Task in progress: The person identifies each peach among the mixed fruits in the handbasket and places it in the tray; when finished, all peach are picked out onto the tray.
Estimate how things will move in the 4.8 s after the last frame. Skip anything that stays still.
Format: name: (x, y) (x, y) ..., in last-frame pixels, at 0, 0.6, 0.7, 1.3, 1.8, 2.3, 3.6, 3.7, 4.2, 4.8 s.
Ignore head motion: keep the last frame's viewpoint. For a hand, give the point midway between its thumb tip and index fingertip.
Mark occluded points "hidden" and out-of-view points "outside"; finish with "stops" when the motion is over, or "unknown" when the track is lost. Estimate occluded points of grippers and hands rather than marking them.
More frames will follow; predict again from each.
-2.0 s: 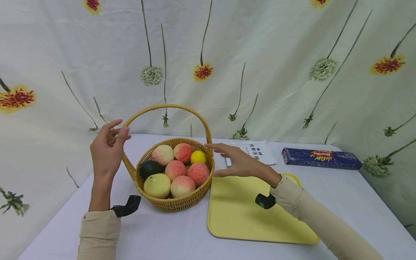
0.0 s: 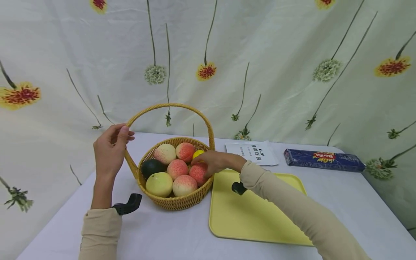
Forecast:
pink-red peach: (199, 174) (199, 174) (199, 174) (199, 173) (199, 169) (198, 163) (214, 164) (216, 165) (223, 166) (229, 168)
right hand: (189, 172) (190, 172) (190, 172) (189, 171) (188, 167) (187, 159) (205, 160) (207, 160) (215, 162) (220, 166)

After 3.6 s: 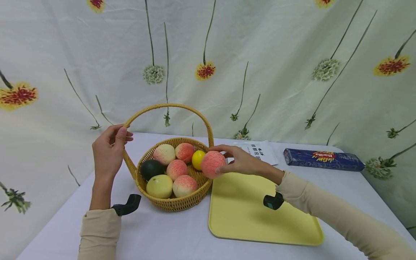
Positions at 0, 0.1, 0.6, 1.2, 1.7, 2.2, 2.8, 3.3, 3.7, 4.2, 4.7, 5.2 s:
pink-red peach: (213, 165) (215, 165) (223, 166) (228, 169) (231, 173) (231, 176) (229, 178) stops
right hand: (204, 160) (206, 161) (214, 162) (220, 166) (222, 169) (223, 172) (221, 174) (220, 174) (220, 173) (218, 166) (207, 156) (191, 162)

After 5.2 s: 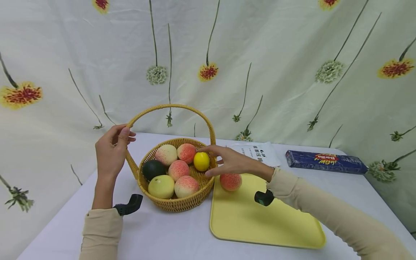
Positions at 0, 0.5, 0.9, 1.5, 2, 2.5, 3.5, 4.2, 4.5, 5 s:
cream and pink peach: (187, 187) (187, 187) (187, 187) (187, 187) (185, 187) (186, 187) (185, 186) (189, 179) (192, 178) (197, 176)
right hand: (193, 162) (182, 170) (178, 174) (175, 180) (175, 184) (176, 185) (176, 182) (179, 176) (181, 174) (186, 171)

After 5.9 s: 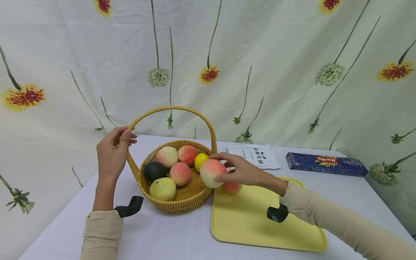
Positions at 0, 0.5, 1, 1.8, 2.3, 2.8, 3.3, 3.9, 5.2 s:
cream and pink peach: (213, 173) (227, 174) (241, 173) (254, 172) (258, 179) stops
right hand: (203, 168) (217, 170) (231, 168) (245, 166) (249, 173) (249, 178) (250, 179) (251, 179) (235, 160)

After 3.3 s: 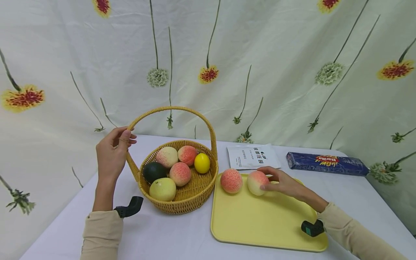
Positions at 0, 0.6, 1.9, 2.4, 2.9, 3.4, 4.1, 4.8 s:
right hand: (250, 179) (251, 179) (234, 160) (210, 164) (190, 163) (179, 158) (169, 161) (167, 166)

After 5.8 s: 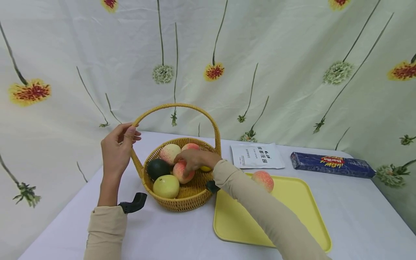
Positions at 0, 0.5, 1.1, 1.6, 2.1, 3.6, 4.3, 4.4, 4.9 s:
pink peach with pale side: (183, 172) (184, 172) (186, 172) (186, 172) (187, 173) (196, 169) (205, 170) (207, 170) (219, 171)
right hand: (171, 169) (173, 169) (173, 169) (175, 170) (175, 170) (185, 166) (195, 165) (197, 165) (209, 166)

